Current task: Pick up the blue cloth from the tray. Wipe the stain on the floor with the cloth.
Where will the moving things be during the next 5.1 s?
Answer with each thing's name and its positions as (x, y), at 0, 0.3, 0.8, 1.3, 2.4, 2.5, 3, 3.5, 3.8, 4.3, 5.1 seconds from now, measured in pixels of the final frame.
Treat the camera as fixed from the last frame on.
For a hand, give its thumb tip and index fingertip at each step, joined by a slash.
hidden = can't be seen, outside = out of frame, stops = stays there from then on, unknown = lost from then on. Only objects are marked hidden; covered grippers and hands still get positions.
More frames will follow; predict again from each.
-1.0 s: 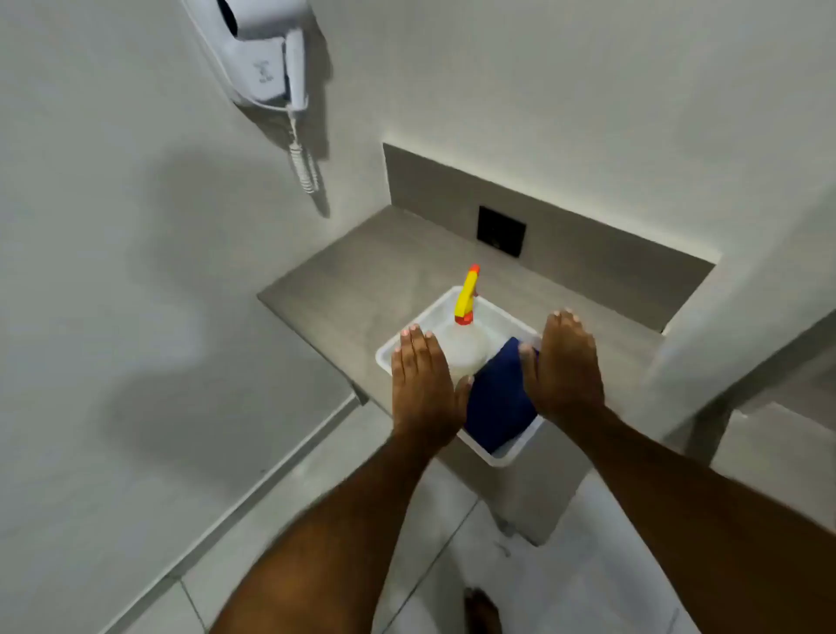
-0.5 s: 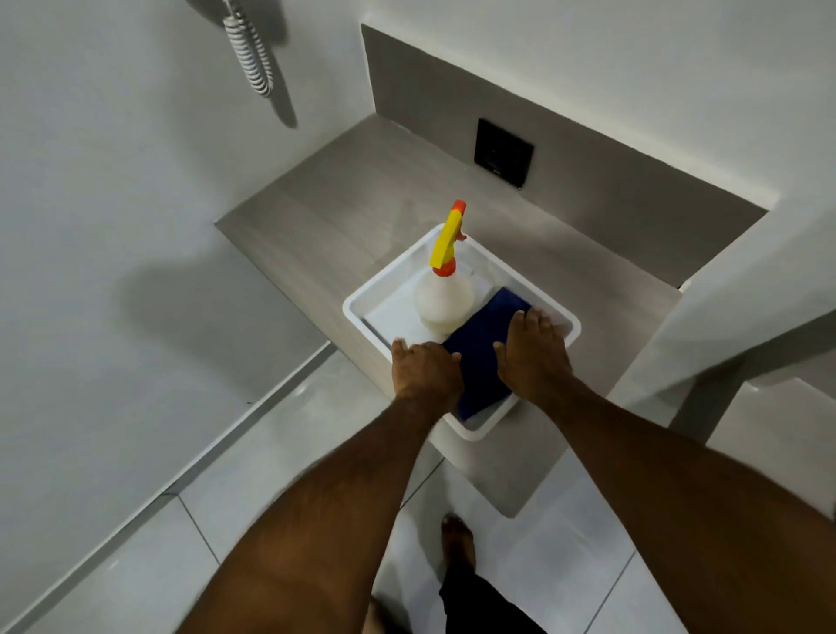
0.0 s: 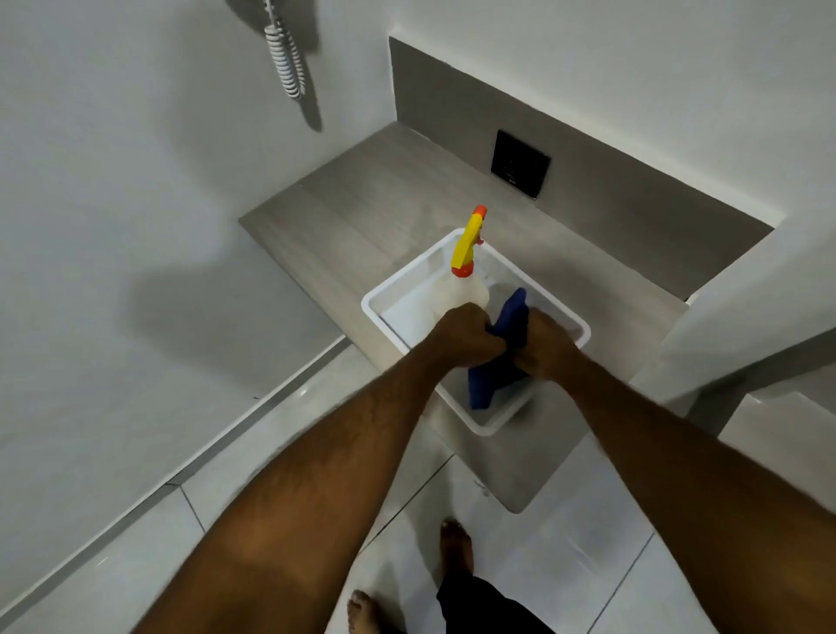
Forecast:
blue cloth: (500, 350) (408, 384) (211, 499) (312, 523) (377, 490) (378, 482) (384, 504) (370, 500) (374, 535) (375, 522) (380, 474)
left hand: (499, 345)/(493, 336) (417, 353)/(415, 361) (158, 456)/(179, 424) (252, 513)/(241, 496) (340, 558)/(307, 536) (340, 557)/(307, 536) (341, 559)/(306, 531) (335, 566)/(306, 529) stops
right hand: (500, 351)/(515, 322) (432, 398)/(420, 317) (199, 505)/(191, 470) (303, 513)/(299, 513) (374, 507)/(370, 484) (375, 493)/(371, 476) (379, 535)/(370, 504) (365, 521)/(352, 502) (379, 563)/(357, 548) (381, 547)/(357, 531) (379, 495)/(364, 474)

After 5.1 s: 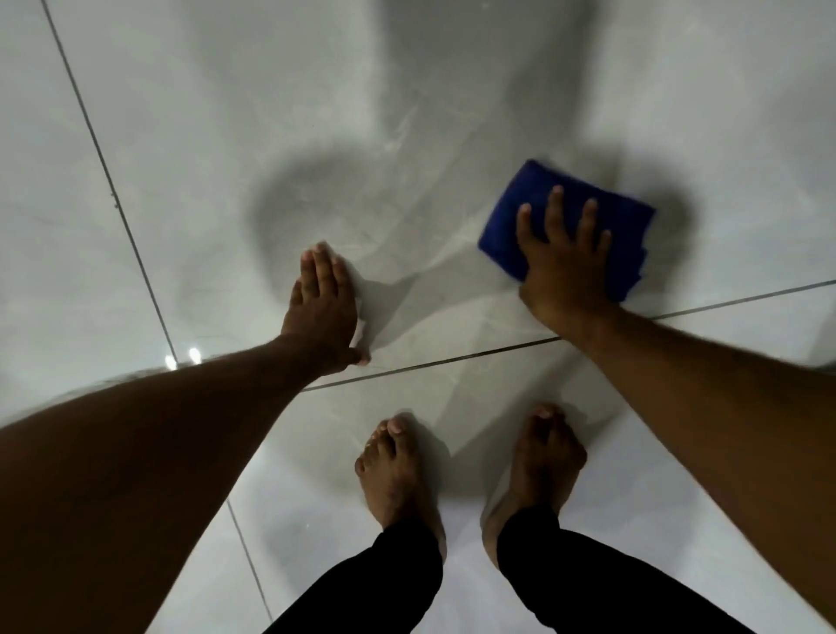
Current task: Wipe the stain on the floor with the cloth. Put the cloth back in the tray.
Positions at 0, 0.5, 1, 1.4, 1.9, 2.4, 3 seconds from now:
blue cloth: (568, 231) (606, 279) (496, 321) (472, 252) (514, 320) hidden hidden
left hand: (374, 363)/(329, 254) (373, 363)/(331, 255) (375, 357)/(330, 251) (373, 357)/(328, 252) (464, 330)/(450, 321) unknown
right hand: (534, 277)/(526, 207) (590, 332)/(568, 263) (494, 364)/(449, 316) (447, 297)/(424, 233) (509, 340)/(474, 306) outside unknown

